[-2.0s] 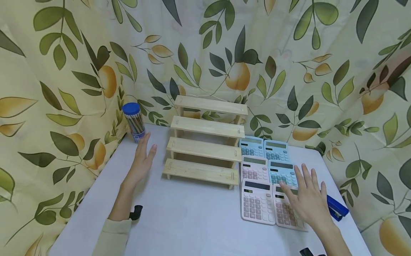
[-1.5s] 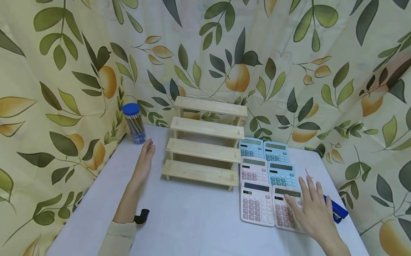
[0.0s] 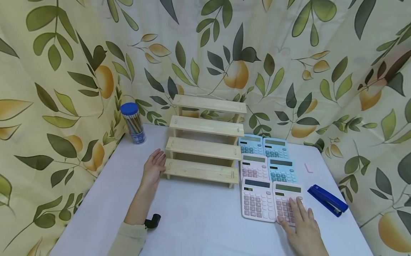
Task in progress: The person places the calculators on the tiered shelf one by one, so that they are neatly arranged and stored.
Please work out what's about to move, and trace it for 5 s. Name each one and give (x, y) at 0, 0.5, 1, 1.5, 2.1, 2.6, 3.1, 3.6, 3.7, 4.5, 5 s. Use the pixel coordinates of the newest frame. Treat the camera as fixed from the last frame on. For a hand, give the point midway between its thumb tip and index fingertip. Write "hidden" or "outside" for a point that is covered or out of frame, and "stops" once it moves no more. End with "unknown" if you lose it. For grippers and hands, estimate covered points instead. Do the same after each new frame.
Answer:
pink calculator: (290, 204) (290, 204) (291, 204) (291, 204) (291, 203) (293, 202) (290, 195) (286, 179) (285, 176) (268, 146) (257, 134)
right hand: (290, 206) (287, 207) (287, 207) (286, 206) (287, 206) (289, 205) (288, 197) (283, 183) (283, 181) (266, 152) (255, 140)

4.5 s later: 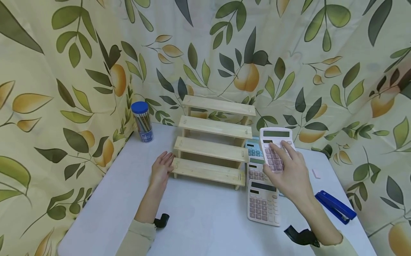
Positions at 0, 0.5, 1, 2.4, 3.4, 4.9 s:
pink calculator: (277, 149) (267, 136) (256, 125) (229, 108) (213, 98) (206, 99)
right hand: (275, 155) (264, 143) (254, 131) (227, 115) (210, 104) (204, 103)

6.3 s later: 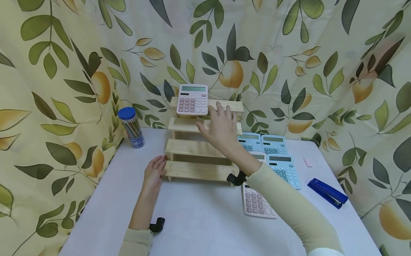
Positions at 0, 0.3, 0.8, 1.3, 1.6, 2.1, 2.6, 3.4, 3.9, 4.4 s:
right hand: (210, 115) (220, 123) (242, 146) (255, 169) (261, 183) (261, 199) (258, 206) (259, 203) stops

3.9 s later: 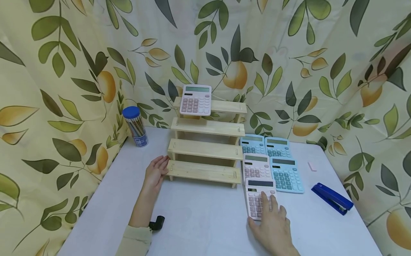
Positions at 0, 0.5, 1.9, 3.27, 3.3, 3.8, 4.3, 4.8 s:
pink calculator: (262, 199) (262, 199) (268, 183) (264, 150) (264, 149) (259, 134) (251, 121) (243, 113)
right hand: (263, 206) (262, 203) (265, 188) (262, 156) (262, 155) (257, 140) (249, 127) (242, 120)

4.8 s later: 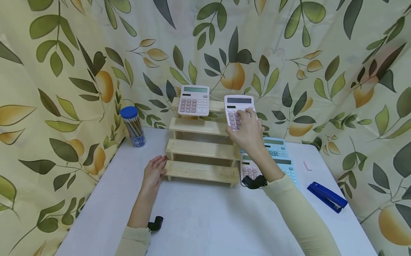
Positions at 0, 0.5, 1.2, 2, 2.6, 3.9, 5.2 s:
pink calculator: (241, 113) (234, 105) (228, 102) (226, 102) stops
right hand: (240, 120) (234, 112) (227, 109) (226, 104) (225, 105) (248, 121) (262, 162)

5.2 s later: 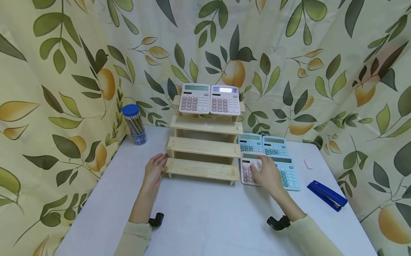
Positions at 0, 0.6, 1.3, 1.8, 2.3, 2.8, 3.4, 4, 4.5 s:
pink calculator: (253, 170) (254, 169) (253, 168) (252, 168) (252, 168) (252, 168) (254, 164) (259, 158) (260, 154)
right hand: (262, 161) (256, 169) (252, 171) (254, 169) (254, 170) (254, 169) (257, 166) (262, 160) (264, 157)

